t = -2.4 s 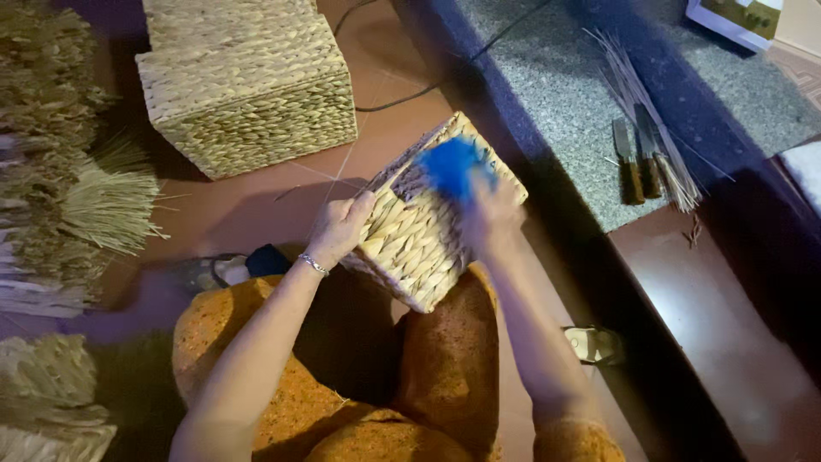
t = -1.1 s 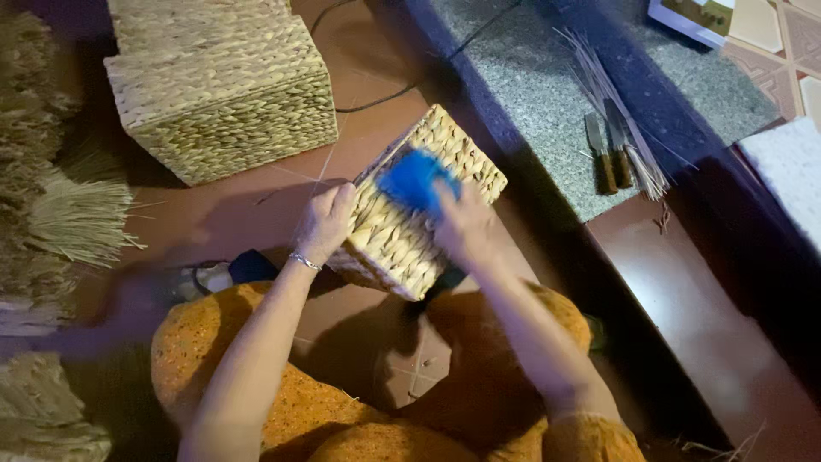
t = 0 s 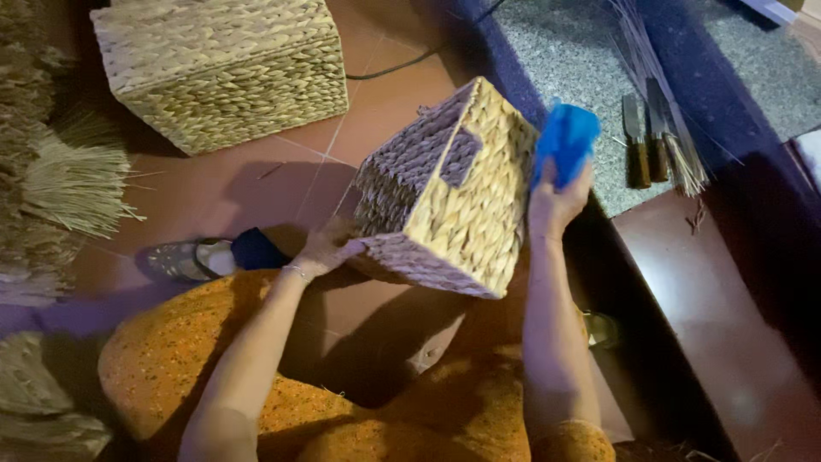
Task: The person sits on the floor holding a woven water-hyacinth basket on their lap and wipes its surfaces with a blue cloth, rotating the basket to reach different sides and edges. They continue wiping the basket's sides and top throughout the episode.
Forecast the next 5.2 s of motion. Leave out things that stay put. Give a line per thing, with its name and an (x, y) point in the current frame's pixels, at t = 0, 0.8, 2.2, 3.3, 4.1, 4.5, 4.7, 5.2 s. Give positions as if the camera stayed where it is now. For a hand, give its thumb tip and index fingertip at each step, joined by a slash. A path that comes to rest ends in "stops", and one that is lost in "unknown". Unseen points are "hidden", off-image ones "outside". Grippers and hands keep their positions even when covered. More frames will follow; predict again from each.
woven water-hyacinth basket: (443, 193) (421, 264) (438, 245) (425, 247) (427, 255) (437, 243) (438, 258) (434, 258)
blue cloth: (566, 144) (565, 219) (376, 344) (475, 221) (486, 205) (368, 330) (391, 284) (407, 254)
left hand: (365, 241)/(359, 221) (395, 223)/(388, 231) (345, 273)/(360, 288) (343, 276)/(351, 285) (349, 273)/(363, 284) (338, 261)/(364, 281) (350, 269)/(369, 288) (357, 268)/(366, 281)
right hand: (550, 159)/(581, 144) (556, 224)/(573, 210) (417, 334)/(401, 327) (489, 258)/(484, 236) (495, 232)/(499, 210) (398, 353)/(388, 331) (415, 288)/(401, 290) (422, 267)/(429, 265)

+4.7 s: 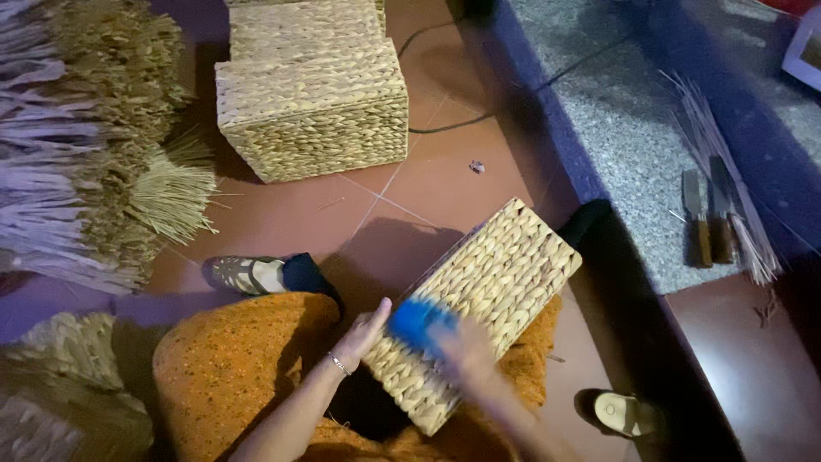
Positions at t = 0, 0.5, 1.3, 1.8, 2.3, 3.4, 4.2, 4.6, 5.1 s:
woven water-hyacinth basket: (472, 308) (469, 307) (466, 293) (453, 292) (453, 296) (455, 292) (486, 300) (475, 310) (487, 288)
blue cloth: (422, 326) (442, 298) (428, 376) (551, 250) (495, 296) (452, 338) (413, 386) (534, 232) (421, 391)
left hand: (385, 304)/(400, 327) (392, 305)/(398, 320) (373, 304)/(378, 317) (365, 303)/(372, 316) (357, 299)/(363, 313) (359, 297)/(362, 310) (376, 337)/(379, 362) (380, 356)/(376, 367) (386, 342)/(376, 362)
right hand: (445, 334)/(431, 334) (455, 314)/(463, 313) (465, 403)/(440, 376) (544, 284)/(559, 260) (518, 325)/(509, 299) (477, 373)/(461, 334) (452, 377)/(440, 383) (536, 264)/(542, 241) (456, 386)/(440, 382)

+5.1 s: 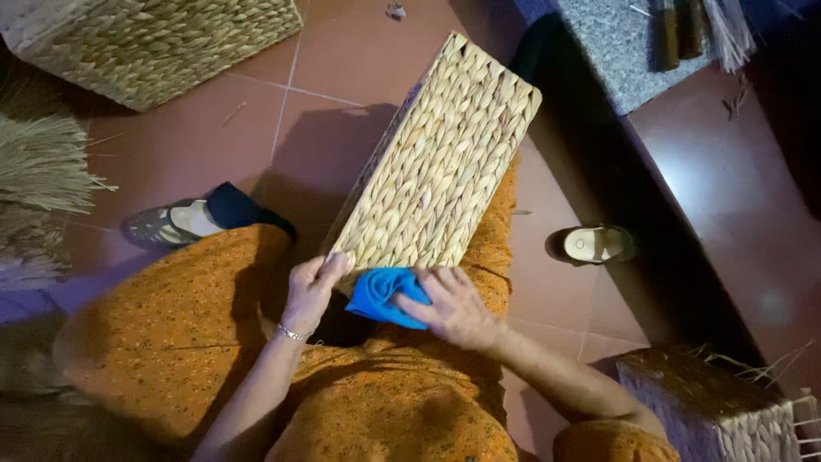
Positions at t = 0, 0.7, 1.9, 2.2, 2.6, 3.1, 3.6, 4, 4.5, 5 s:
woven water-hyacinth basket: (436, 167) (422, 176) (442, 121) (427, 109) (429, 109) (439, 137) (418, 98) (406, 103) (401, 120) (394, 109)
blue cloth: (389, 296) (522, 127) (428, 193) (407, 206) (386, 137) outside (402, 177) (412, 102) outside (423, 236)
left hand: (344, 257)/(342, 277) (366, 99)/(367, 114) (343, 175)/(363, 185) (340, 170)/(360, 181) (327, 165)/(353, 191) (357, 173)/(381, 188) (333, 139)/(364, 152) (329, 141)/(354, 148) (332, 168)/(358, 173) (316, 161)/(344, 165)
right hand: (425, 280)/(404, 283) (522, 173)/(551, 132) (454, 220)/(441, 203) (439, 207)/(425, 201) (434, 170)/(405, 149) (483, 35)/outside (439, 181)/(420, 176) (441, 145)/(424, 119) (464, 56)/(451, 12) (454, 267)/(447, 233)

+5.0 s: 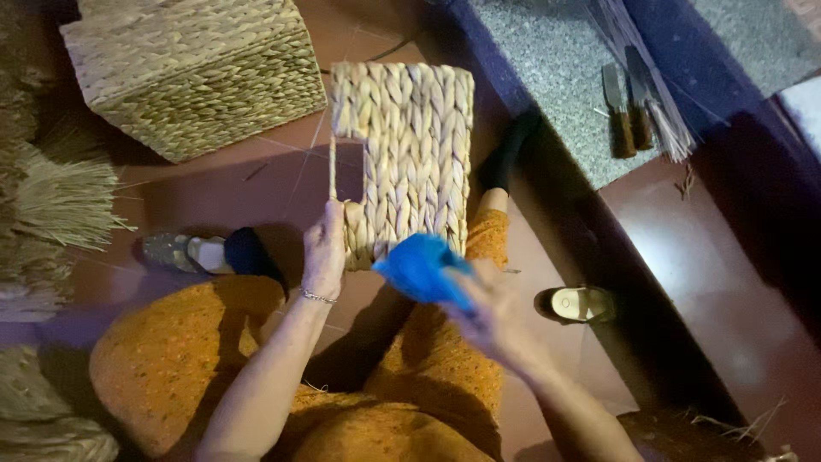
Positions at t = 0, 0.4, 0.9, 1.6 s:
woven water-hyacinth basket: (402, 167) (342, 198) (303, 202) (340, 227)
blue cloth: (423, 269) (467, 210) (438, 204) (466, 210)
left hand: (332, 205)/(355, 211) (256, 255)/(296, 244) (205, 268)/(224, 256) (234, 264)/(254, 247)
right hand: (450, 299)/(445, 266) (459, 241)/(466, 228) (430, 208)/(441, 195) (459, 221)/(476, 206)

